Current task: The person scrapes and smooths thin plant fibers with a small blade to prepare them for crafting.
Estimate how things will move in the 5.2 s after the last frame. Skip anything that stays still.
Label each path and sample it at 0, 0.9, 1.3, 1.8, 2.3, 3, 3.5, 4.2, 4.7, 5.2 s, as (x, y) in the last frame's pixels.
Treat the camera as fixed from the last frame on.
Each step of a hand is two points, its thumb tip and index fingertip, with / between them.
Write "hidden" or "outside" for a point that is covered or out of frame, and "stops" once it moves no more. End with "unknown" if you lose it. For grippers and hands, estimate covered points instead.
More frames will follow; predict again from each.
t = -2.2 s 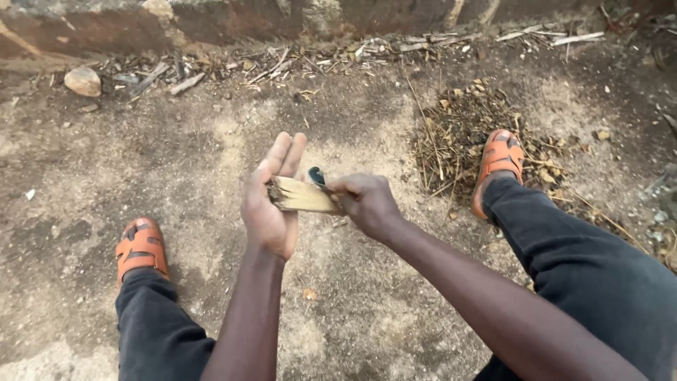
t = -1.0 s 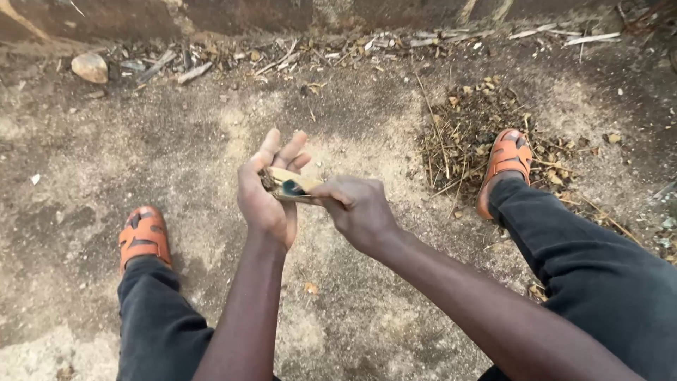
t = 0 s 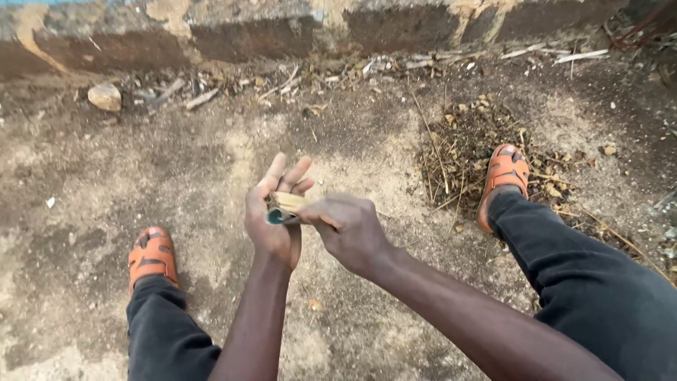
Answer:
pale flat piece of wood: (293, 204) (307, 213) (317, 211) (303, 213) stops
curled green and brown sandpaper: (286, 217) (323, 200) (348, 181) (315, 195) (291, 202) (295, 199) (298, 192) (317, 203) (293, 196) (317, 198)
left hand: (261, 181)/(281, 157) (265, 183)/(281, 154) (273, 174)/(281, 162) (255, 183)/(270, 169) (253, 181)/(277, 164) (253, 183)/(280, 163) (257, 184)/(284, 162) (254, 182)/(276, 161) stops
right hand: (310, 216)/(303, 213) (334, 204)/(328, 210) (352, 192)/(348, 196) (333, 207)/(329, 208) (315, 206)/(312, 207) (321, 202)/(316, 205) (319, 198)/(314, 196) (332, 217)/(327, 217) (317, 211)/(315, 211) (327, 211)/(323, 212)

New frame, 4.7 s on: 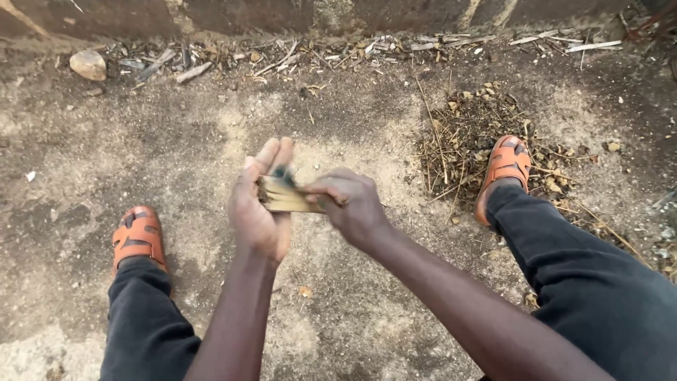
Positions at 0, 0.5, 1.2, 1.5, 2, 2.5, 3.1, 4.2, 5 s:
pale flat piece of wood: (294, 199) (296, 197) (295, 198) (297, 199) (289, 203) (296, 200) (274, 187) (285, 195) (280, 199)
curled green and brown sandpaper: (288, 180) (313, 182) (309, 186) (300, 176) (264, 179) (306, 179) (254, 200) (276, 195) (297, 195)
left hand: (251, 163)/(270, 141) (253, 161)/(271, 141) (245, 164)/(258, 145) (248, 165)/(260, 148) (247, 165)/(264, 148) (251, 162)/(261, 144) (242, 164)/(254, 142) (243, 166)/(247, 142) (235, 166)/(251, 147)
right hand: (313, 196)/(311, 196) (323, 197)/(318, 197) (320, 199)/(317, 202) (310, 194)/(305, 193) (297, 190)/(290, 187) (316, 197)/(310, 194) (289, 206)/(283, 202) (300, 203)/(295, 202) (311, 206)/(308, 207)

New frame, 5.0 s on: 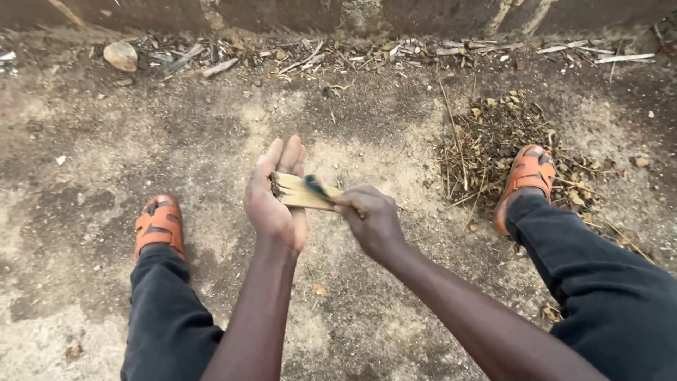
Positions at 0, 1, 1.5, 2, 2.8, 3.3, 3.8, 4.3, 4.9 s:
pale flat piece of wood: (305, 195) (311, 198) (317, 202) (305, 204) (319, 198) (321, 202) (326, 201) (318, 196) (319, 192)
curled green and brown sandpaper: (320, 192) (319, 189) (318, 191) (283, 177) (329, 179) (321, 186) (343, 188) (317, 197) (331, 177)
left hand: (264, 160)/(278, 142) (269, 162)/(287, 139) (278, 166)/(302, 143) (275, 164)/(308, 146) (264, 161)/(302, 143) (290, 165)/(304, 142) (292, 167)/(302, 140) (275, 162)/(294, 141) (261, 149)/(275, 134)
right hand: (334, 204)/(330, 204) (335, 202)/(331, 200) (339, 196)/(334, 201) (315, 192)/(310, 191) (340, 194)/(337, 201) (343, 193)/(338, 197) (354, 195)/(350, 201) (338, 201)/(332, 204) (344, 195)/(341, 194)

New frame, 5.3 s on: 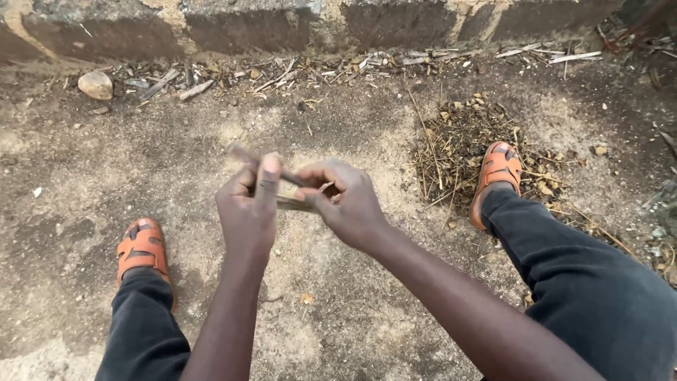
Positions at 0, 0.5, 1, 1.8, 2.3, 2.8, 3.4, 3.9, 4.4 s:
pale flat piece of wood: (295, 201) (311, 206) (295, 212) (302, 212) (289, 219) (278, 215) (298, 209) (277, 201) (288, 211)
curled green and brown sandpaper: (269, 167) (222, 169) (229, 175) (239, 178) (262, 177) (277, 196) (297, 195) (245, 205) (283, 190)
left hand: (271, 165)/(282, 177) (200, 162)/(225, 147) (206, 167)/(235, 152) (233, 167)/(252, 164) (279, 172)/(283, 177) (195, 172)/(239, 163) (258, 173)/(279, 155) (261, 176)/(280, 163) (257, 178)/(277, 162)
right hand: (301, 193)/(301, 186) (285, 265)/(282, 204) (294, 261)/(303, 205) (337, 183)/(329, 159) (290, 205)/(289, 189) (300, 217)/(295, 213) (315, 202)/(316, 210) (281, 210)/(276, 204) (303, 201)/(299, 206)

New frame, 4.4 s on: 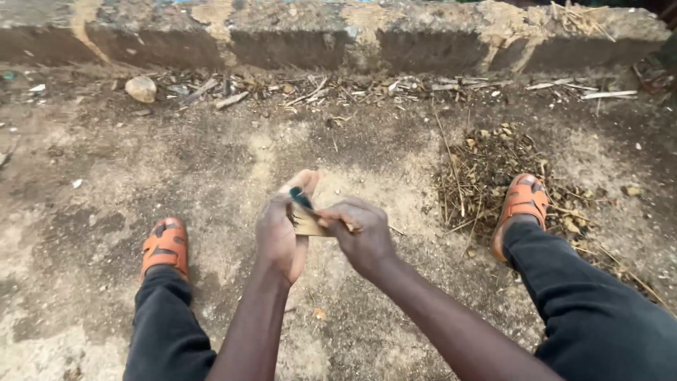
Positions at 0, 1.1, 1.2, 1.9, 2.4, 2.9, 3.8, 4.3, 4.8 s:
pale flat piece of wood: (310, 224) (313, 223) (314, 223) (313, 225) (314, 225) (314, 226) (319, 222) (314, 226) (301, 211)
curled green and brown sandpaper: (307, 204) (310, 203) (317, 205) (301, 206) (310, 202) (299, 198) (320, 201) (304, 207) (284, 210)
right hand: (326, 216)/(321, 221) (330, 214)/(323, 212) (335, 216)/(328, 219) (322, 213)/(317, 213) (328, 215)/(325, 212) (323, 213)/(317, 212) (337, 215)/(335, 213) (322, 215)/(318, 217) (310, 219)/(305, 210)

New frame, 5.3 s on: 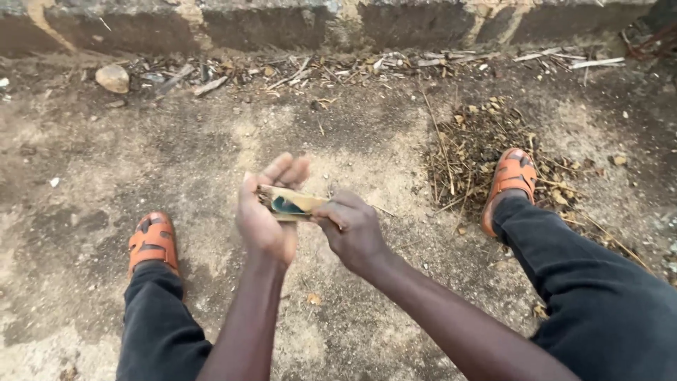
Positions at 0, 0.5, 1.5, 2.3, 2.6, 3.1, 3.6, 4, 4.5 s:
pale flat piece of wood: (300, 204) (283, 196) (301, 205) (300, 206) (299, 211) (308, 207) (305, 207) (301, 208) (306, 210)
curled green and brown sandpaper: (293, 208) (259, 209) (294, 210) (292, 213) (299, 193) (327, 199) (322, 194) (299, 190) (316, 194)
left hand: (246, 175)/(287, 154) (255, 176)/(276, 185) (247, 181)/(279, 169) (252, 176)/(286, 165) (262, 178)/(292, 159) (263, 174)/(285, 153) (262, 173)/(284, 155) (262, 172)/(289, 154) (264, 174)/(290, 156)
right hand: (314, 217)/(314, 215) (292, 210)/(288, 207) (312, 216)/(308, 212) (316, 216)/(314, 217) (320, 209)/(317, 209) (339, 206)/(334, 206) (335, 206)/(330, 208) (322, 202)/(318, 200) (332, 208)/(329, 204)

